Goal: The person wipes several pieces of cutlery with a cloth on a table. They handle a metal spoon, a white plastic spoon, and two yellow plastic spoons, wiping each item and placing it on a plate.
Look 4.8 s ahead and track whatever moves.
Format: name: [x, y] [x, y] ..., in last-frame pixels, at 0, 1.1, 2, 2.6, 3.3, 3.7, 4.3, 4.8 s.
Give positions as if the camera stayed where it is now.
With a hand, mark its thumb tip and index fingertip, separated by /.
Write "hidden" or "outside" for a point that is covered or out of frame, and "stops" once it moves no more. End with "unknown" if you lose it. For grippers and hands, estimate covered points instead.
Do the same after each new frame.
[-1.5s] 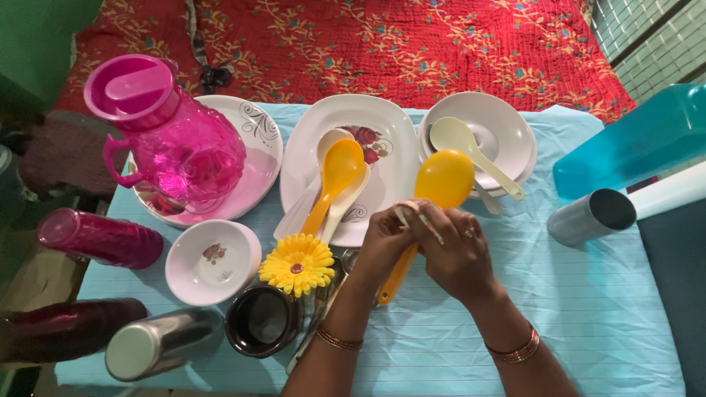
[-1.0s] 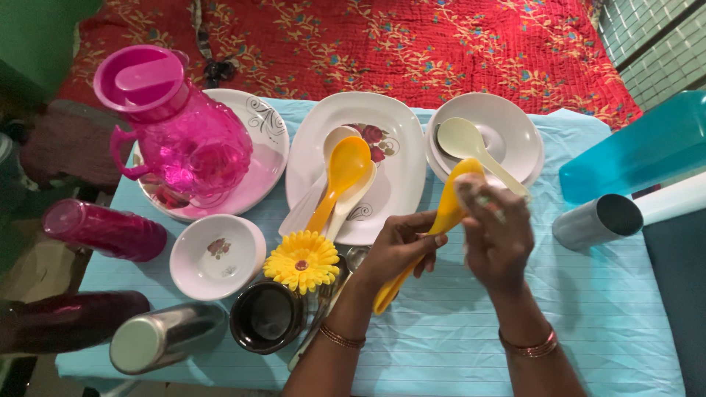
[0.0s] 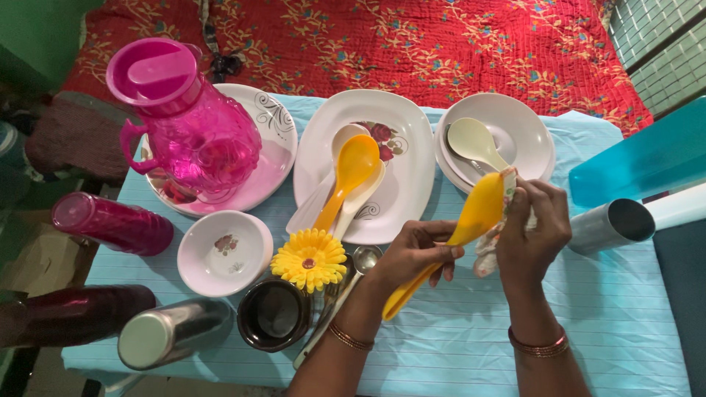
yellow plastic serving spoon: [463, 233] [463, 234] [460, 237] [458, 215] [447, 226] [408, 200] [426, 206] [410, 202]
white floral cloth: [496, 226] [501, 216] [494, 195] [431, 226] [490, 218] [422, 225] [412, 226] [384, 262]
left hand: [460, 252]/[472, 232] [452, 244]/[471, 233] [450, 246]/[468, 234] [445, 238]/[448, 246] [438, 231]/[457, 213] [398, 198]/[412, 178] [417, 205]/[439, 182] [402, 196]/[419, 174]
right hand: [519, 189]/[516, 177] [513, 190]/[504, 172] [496, 201]/[484, 183] [431, 242]/[424, 222] [493, 197]/[508, 170] [417, 235]/[413, 212] [421, 242]/[408, 229] [399, 283]/[382, 272]

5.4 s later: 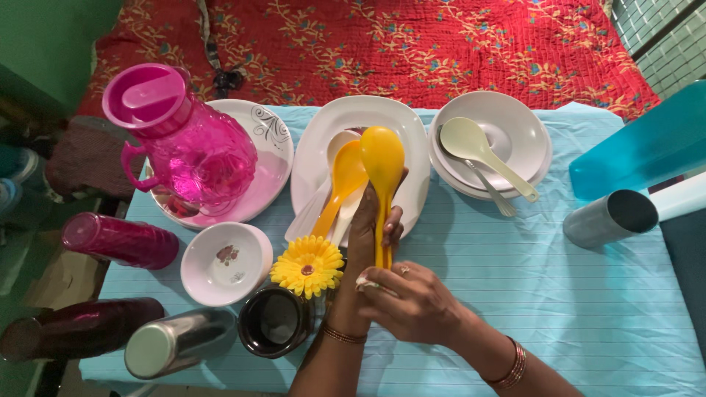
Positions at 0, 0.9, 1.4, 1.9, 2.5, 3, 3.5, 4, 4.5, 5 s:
yellow plastic serving spoon: [384, 196] [458, 240] [439, 223] [438, 218] [447, 230] [451, 238] [438, 221] [452, 238] [431, 220] [394, 236]
white floral cloth: [370, 285] [498, 215] [448, 214] [457, 225] [488, 189] [467, 203] [447, 216] [445, 223] [443, 230] [398, 272]
left hand: [365, 192]/[390, 169] [456, 262]/[464, 207] [436, 246]/[442, 194] [434, 239]/[437, 189] [442, 248]/[450, 197] [445, 256]/[459, 207] [433, 243]/[441, 190] [448, 259]/[464, 206] [418, 213]/[430, 189] [367, 189]/[392, 166]
right hand: [366, 309]/[366, 288] [500, 202]/[496, 190] [452, 217]/[448, 206] [454, 216]/[450, 201] [489, 197]/[488, 181] [487, 200]/[483, 188] [455, 219]/[447, 204] [504, 196]/[500, 187] [435, 227]/[432, 209] [402, 277]/[383, 264]

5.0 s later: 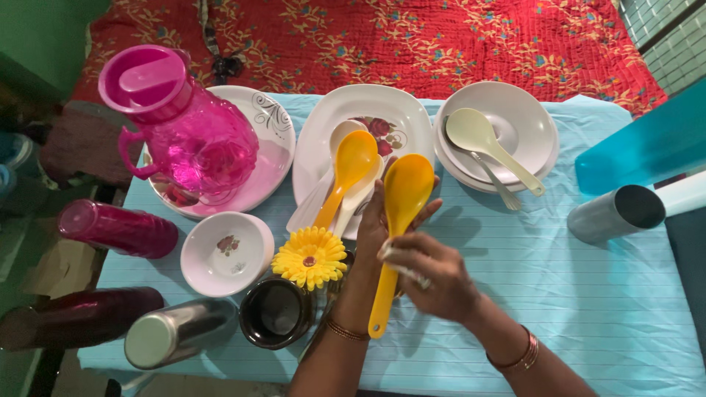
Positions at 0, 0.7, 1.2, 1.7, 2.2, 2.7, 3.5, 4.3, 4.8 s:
yellow plastic serving spoon: [397, 228] [400, 231] [386, 224] [408, 236] [435, 251] [416, 234] [404, 233] [388, 199] [541, 131]
white floral cloth: [402, 265] [408, 221] [422, 342] [403, 243] [474, 207] [419, 220] [419, 273] [449, 312] [518, 268]
left hand: [370, 180]/[396, 156] [378, 183]/[407, 163] [357, 181]/[382, 163] [390, 188]/[419, 172] [435, 204]/[460, 191] [402, 190]/[427, 173] [376, 186]/[399, 166] [351, 181]/[360, 158] [379, 202]/[373, 170]
right hand: [405, 270]/[386, 256] [416, 231]/[403, 218] [405, 340]/[380, 346] [412, 249]/[399, 242] [470, 199]/[471, 193] [423, 238]/[416, 228] [401, 271]/[393, 259] [395, 278]/[391, 267] [503, 200]/[503, 192]

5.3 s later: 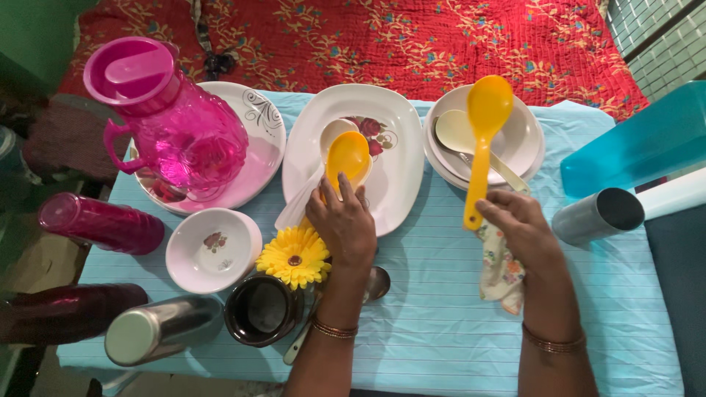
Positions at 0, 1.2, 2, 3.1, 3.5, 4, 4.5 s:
yellow plastic serving spoon: [483, 143] [461, 147] stops
orange-yellow plastic ladle spoon: [340, 179] [345, 171] [402, 178] [439, 215] [448, 211] [446, 211] [432, 195]
white floral cloth: [502, 268] [483, 267] [502, 207] [464, 194] [491, 191] [487, 191] [443, 211]
left hand: [360, 190]/[340, 175] [342, 202]/[328, 169] [391, 198]/[381, 169] [431, 242]/[441, 201] [425, 250]/[443, 200] [423, 250]/[443, 202] [419, 236]/[428, 188]
right hand: [480, 205]/[470, 201] [459, 208]/[459, 204] [538, 206]/[528, 164] [454, 212]/[456, 200] [475, 201]/[481, 184] [475, 200]/[476, 189] [440, 219]/[441, 202]

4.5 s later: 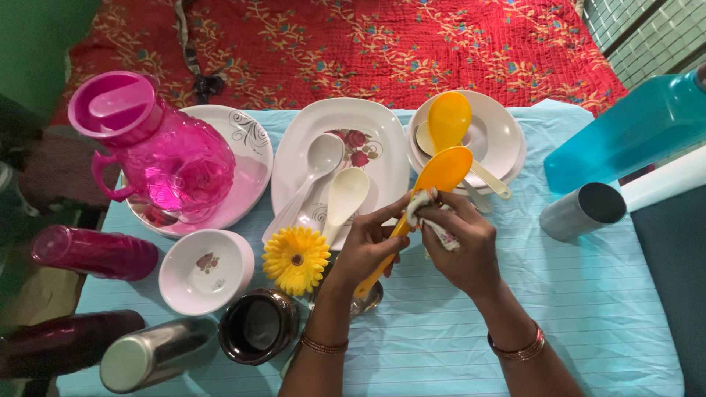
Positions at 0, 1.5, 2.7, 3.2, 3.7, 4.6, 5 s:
orange-yellow plastic ladle spoon: [417, 201] [433, 216] [421, 214] [421, 213] [435, 216] [425, 199] [437, 215]
white floral cloth: [428, 216] [470, 198] [432, 208] [443, 207] [483, 194] [429, 216] [481, 192]
left hand: [407, 242]/[413, 194] [420, 253]/[429, 205] [413, 246]/[421, 204] [416, 246]/[424, 200] [416, 256]/[431, 205] [413, 243]/[420, 197] [422, 255]/[432, 205]
right hand: [426, 224]/[425, 207] [461, 203]/[461, 188] [435, 215]/[432, 205] [434, 214]/[439, 198] [475, 196]/[478, 182] [425, 223]/[424, 208] [472, 192]/[474, 180]

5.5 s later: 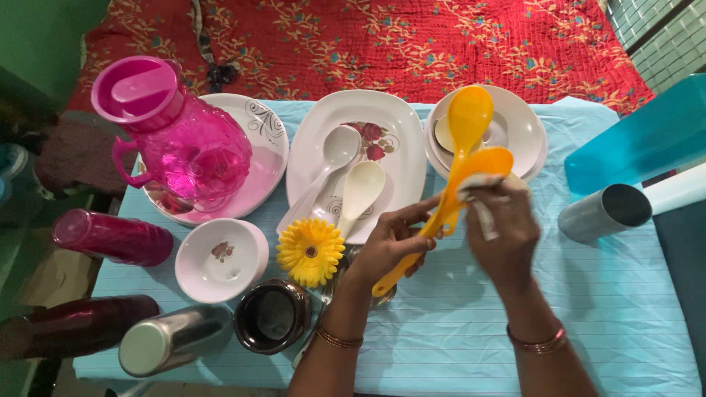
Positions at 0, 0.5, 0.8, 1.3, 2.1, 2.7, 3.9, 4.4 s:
orange-yellow plastic ladle spoon: [446, 205] [443, 200] [463, 221] [466, 194] [483, 197] [474, 224] [394, 196] [380, 192]
white floral cloth: [482, 196] [498, 209] [501, 190] [449, 207] [461, 197] [531, 192] [421, 228] [408, 238]
left hand: [432, 246]/[443, 198] [441, 226]/[429, 182] [444, 245]/[458, 212] [436, 231]/[439, 214] [436, 230]/[444, 215] [449, 240]/[464, 217] [402, 205]/[392, 178] [381, 193]/[367, 196]
right hand: [472, 204]/[474, 189] [479, 216]/[493, 205] [489, 199]/[493, 188] [444, 216]/[440, 205] [459, 209]/[454, 191] [525, 188]/[536, 181] [414, 250]/[415, 230] [406, 256]/[404, 236]

